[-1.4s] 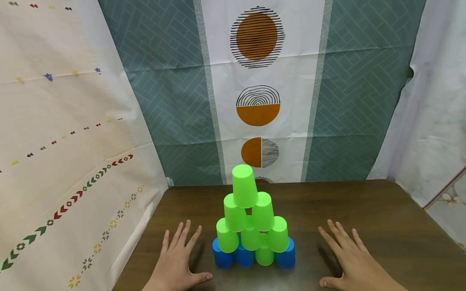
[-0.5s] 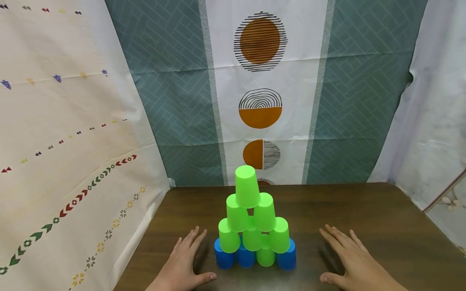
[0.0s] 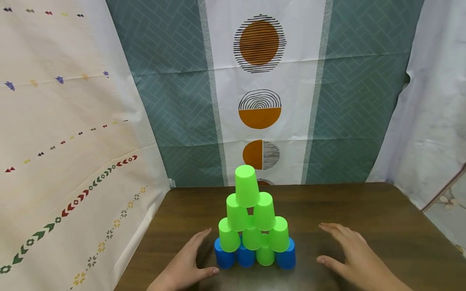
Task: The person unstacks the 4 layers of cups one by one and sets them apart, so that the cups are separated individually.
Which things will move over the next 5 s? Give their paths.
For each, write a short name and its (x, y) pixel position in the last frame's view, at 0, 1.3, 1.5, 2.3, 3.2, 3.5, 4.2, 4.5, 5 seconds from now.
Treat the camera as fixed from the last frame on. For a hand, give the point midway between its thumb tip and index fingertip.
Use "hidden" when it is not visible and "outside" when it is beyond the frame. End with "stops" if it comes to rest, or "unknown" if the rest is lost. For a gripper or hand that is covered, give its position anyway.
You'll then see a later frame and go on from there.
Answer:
green plastic cup: (247, 187) (247, 187) (246, 185) (247, 184) (313, 172) (326, 178) (338, 193) stops
right hand: (315, 242) (252, 183) (246, 183) (244, 184) (311, 174) (325, 180) (341, 192) stops

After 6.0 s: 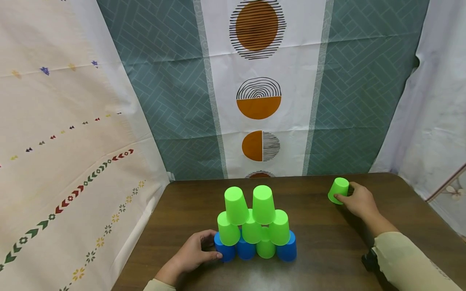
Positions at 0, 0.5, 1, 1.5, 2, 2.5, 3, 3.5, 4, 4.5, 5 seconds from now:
green plastic cup: (264, 205) (264, 205) (264, 205) (264, 205) (264, 205) (264, 205) (264, 205) (263, 204) (271, 197) (299, 185) (339, 183)
right hand: (340, 192) (340, 192) (340, 193) (341, 176) (296, 176) (267, 192) (259, 197) (258, 201) (267, 194) (297, 182) (340, 178)

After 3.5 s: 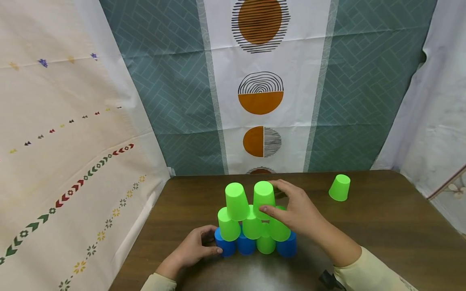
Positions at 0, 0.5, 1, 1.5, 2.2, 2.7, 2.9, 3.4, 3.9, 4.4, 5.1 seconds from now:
green plastic cup: (264, 200) (272, 193) (301, 182) (341, 180) (373, 180) (370, 189) (367, 193) (363, 195) stops
right hand: (259, 197) (268, 191) (298, 179) (342, 176) (374, 177) (373, 186) (371, 189) (366, 192) stops

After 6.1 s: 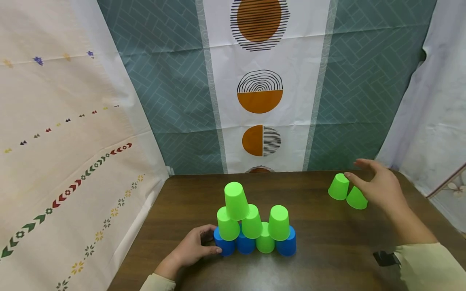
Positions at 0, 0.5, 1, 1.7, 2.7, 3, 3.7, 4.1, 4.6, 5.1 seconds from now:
green plastic cup: (236, 200) (236, 200) (236, 200) (236, 200) (275, 182) (303, 179) (345, 185) (357, 193) (355, 204) (353, 206)
right hand: (349, 168) (283, 175) (240, 186) (228, 193) (274, 177) (304, 172) (346, 180) (358, 187) (357, 198) (355, 201)

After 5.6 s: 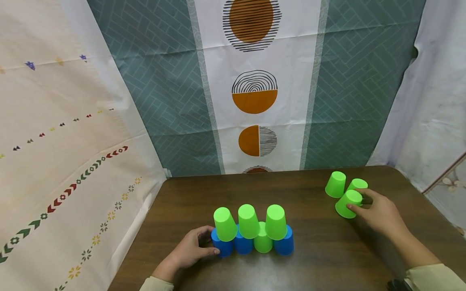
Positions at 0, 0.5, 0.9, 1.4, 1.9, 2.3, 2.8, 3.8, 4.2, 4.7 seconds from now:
green plastic cup: (276, 222) (276, 222) (276, 222) (276, 222) (276, 222) (276, 222) (276, 222) (275, 222) (276, 219) (293, 209)
right hand: (351, 198) (350, 198) (350, 198) (349, 199) (350, 198) (335, 192) (290, 206) (270, 218) (272, 215) (290, 204)

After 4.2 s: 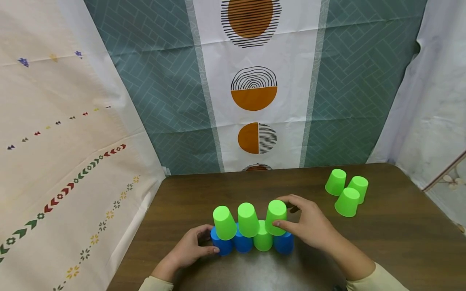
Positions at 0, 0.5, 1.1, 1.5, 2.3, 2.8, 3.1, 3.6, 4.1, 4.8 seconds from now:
green plastic cup: (276, 217) (293, 207) (330, 202) (362, 206) (385, 214) (379, 214) (377, 215) stops
right hand: (271, 214) (290, 203) (331, 197) (364, 200) (388, 207) (381, 209) (378, 209) stops

